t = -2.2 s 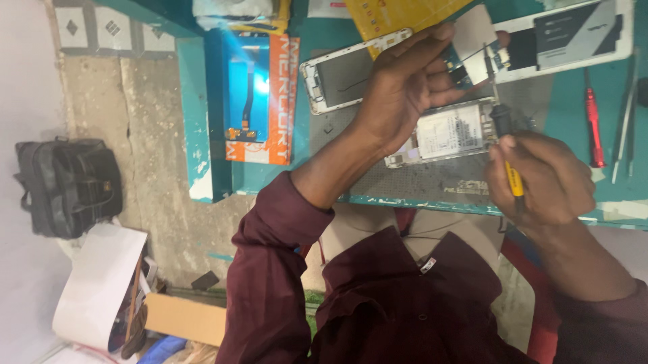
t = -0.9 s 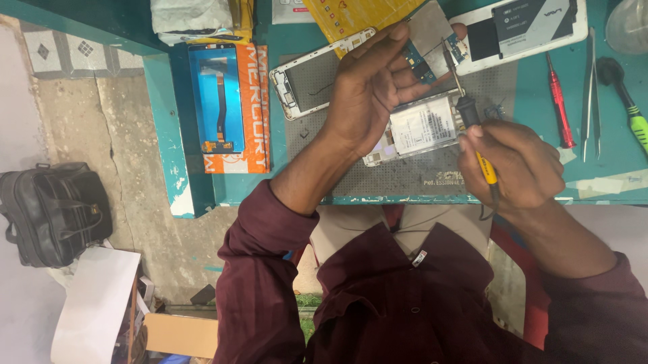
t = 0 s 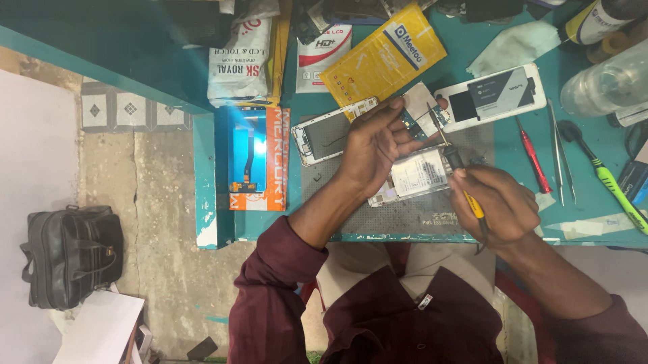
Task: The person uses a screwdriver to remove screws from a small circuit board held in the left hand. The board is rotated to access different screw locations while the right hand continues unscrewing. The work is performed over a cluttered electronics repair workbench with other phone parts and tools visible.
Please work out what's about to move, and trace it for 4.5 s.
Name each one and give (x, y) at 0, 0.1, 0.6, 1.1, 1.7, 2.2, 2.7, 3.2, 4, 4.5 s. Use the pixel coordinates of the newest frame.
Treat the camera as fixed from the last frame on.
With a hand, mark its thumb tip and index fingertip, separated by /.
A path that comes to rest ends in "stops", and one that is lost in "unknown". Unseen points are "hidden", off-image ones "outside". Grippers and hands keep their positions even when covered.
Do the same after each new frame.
blue circuit board with silver shields: (422, 112) (421, 105) (431, 109) (439, 107) (450, 99) (477, 88) (504, 91) (505, 90) (514, 85) (518, 83)
yellow and black soldering iron: (457, 166) (455, 158) (466, 165) (474, 165) (487, 159) (513, 150) (541, 154) (543, 152) (552, 154) (551, 160)
left hand: (396, 104)/(416, 97) (395, 96)/(417, 90) (405, 98)/(427, 95) (411, 96)/(434, 97) (421, 89)/(445, 85) (448, 75)/(472, 71) (478, 80)/(499, 75) (478, 79)/(498, 73) (493, 74)/(508, 71) (494, 72)/(511, 68)
right hand: (450, 180)/(460, 173) (450, 174)/(459, 166) (459, 179)/(468, 171) (467, 178)/(478, 172) (479, 171)/(491, 166) (505, 168)/(517, 157) (531, 171)/(547, 162) (532, 171)/(548, 160) (545, 178)/(561, 168) (546, 178)/(556, 172)

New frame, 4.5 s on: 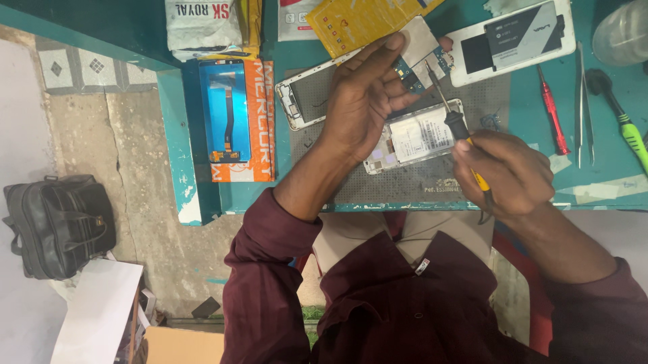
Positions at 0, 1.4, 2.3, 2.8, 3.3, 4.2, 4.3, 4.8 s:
blue circuit board with silver shields: (422, 55) (442, 35) (443, 36) (450, 32) stops
yellow and black soldering iron: (461, 134) (477, 118) (479, 120) (485, 116) stops
left hand: (391, 45)/(420, 37) (413, 33)/(437, 21) (415, 36)/(440, 22) (424, 25)/(446, 19) (425, 23)/(449, 11) (420, 24)/(441, 21) (430, 17)/(447, 16) (430, 12)/(451, 14)
right hand: (457, 153)/(462, 148) (471, 135)/(479, 133) (474, 139)/(481, 133) (481, 137)/(486, 129) stops

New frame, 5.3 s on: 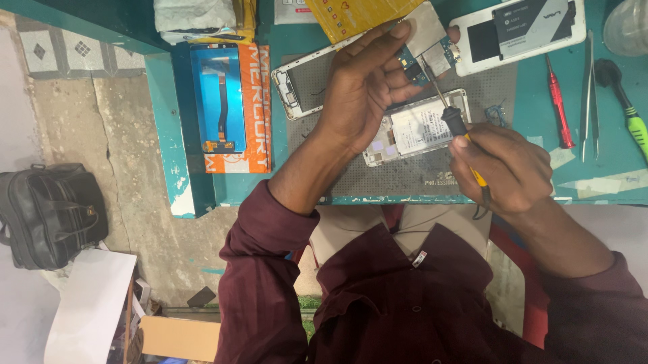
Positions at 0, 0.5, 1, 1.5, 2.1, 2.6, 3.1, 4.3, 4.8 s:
blue circuit board with silver shields: (427, 42) (428, 40) (428, 38) (431, 38) (432, 37) (435, 32) stops
yellow and black soldering iron: (457, 128) (458, 127) (460, 126) (462, 124) (465, 121) (472, 114) stops
right hand: (456, 147)/(459, 140) (457, 148)/(460, 142) (457, 144)/(460, 139) (460, 140)/(464, 137) (464, 142)/(468, 135) (467, 134)/(473, 128) stops

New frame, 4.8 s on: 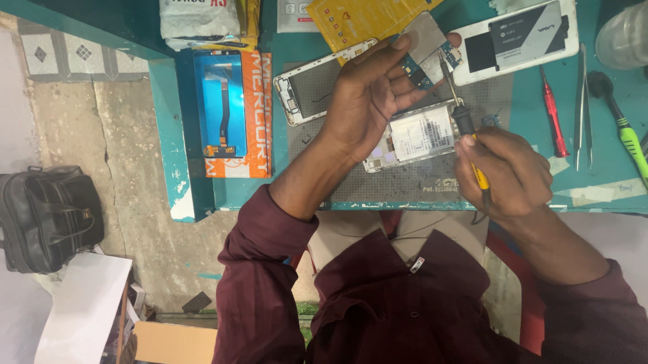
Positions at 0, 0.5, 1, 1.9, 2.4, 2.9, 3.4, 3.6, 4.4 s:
blue circuit board with silver shields: (428, 52) (428, 51) (430, 52) (434, 56) (439, 57) (438, 54) (440, 51) stops
yellow and black soldering iron: (466, 127) (465, 128) (466, 137) (470, 142) (471, 139) (473, 133) stops
left hand: (397, 44)/(425, 32) (397, 46)/(425, 34) (406, 38)/(429, 44) (408, 46)/(422, 59) (411, 49)/(433, 49) (403, 50)/(436, 42) (405, 45)/(438, 43) (405, 45)/(437, 42) (401, 43)/(436, 32)
right hand: (461, 150)/(468, 143) (460, 149)/(468, 142) (463, 157)/(455, 147) (453, 167)/(461, 153) (465, 159)/(464, 147) (466, 156)/(469, 142) (467, 154)/(471, 140) (469, 153)/(473, 139) (472, 150)/(476, 141)

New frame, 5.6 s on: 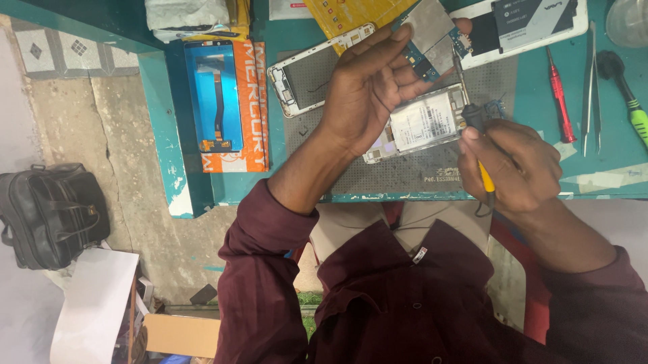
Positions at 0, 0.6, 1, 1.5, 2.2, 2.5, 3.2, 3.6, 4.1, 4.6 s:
yellow and black soldering iron: (475, 122) (472, 125) (468, 127) (468, 124) stops
left hand: (399, 35)/(431, 22) (408, 36)/(428, 46) (406, 37)/(433, 40) (406, 29)/(441, 23) (403, 32)/(442, 24) (406, 33)/(444, 26) (405, 33)/(441, 21) (405, 32)/(443, 23) (403, 34)/(442, 26) (407, 31)/(452, 28)
right hand: (468, 143)/(472, 136) (467, 141)/(462, 132) (464, 146)/(460, 134) (465, 145)/(462, 130) (465, 144)/(461, 131) (465, 142)/(457, 129) (460, 138)/(453, 129) stops

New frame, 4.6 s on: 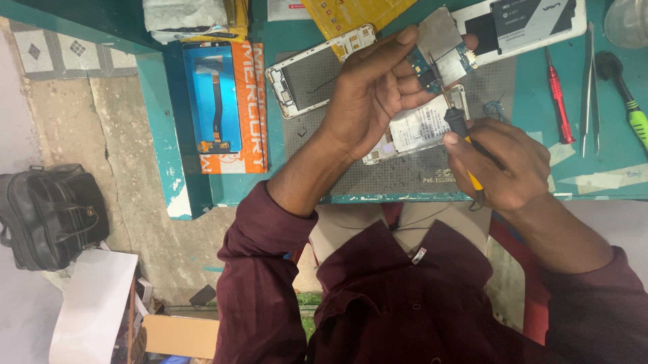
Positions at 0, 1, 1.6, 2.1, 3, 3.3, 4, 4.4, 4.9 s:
yellow and black soldering iron: (459, 128) (470, 120) (473, 117) (470, 115) (468, 116) (465, 118) stops
left hand: (400, 38)/(446, 34) (401, 41)/(443, 33) (400, 40)/(441, 32) (398, 40)/(438, 34) (402, 35)/(443, 28) (401, 33)/(441, 22) (401, 36)/(436, 33) stops
right hand: (455, 144)/(446, 136) (465, 136)/(460, 131) (468, 132)/(464, 126) (464, 130)/(459, 125) (461, 136)/(456, 127) (460, 137)/(454, 128) stops

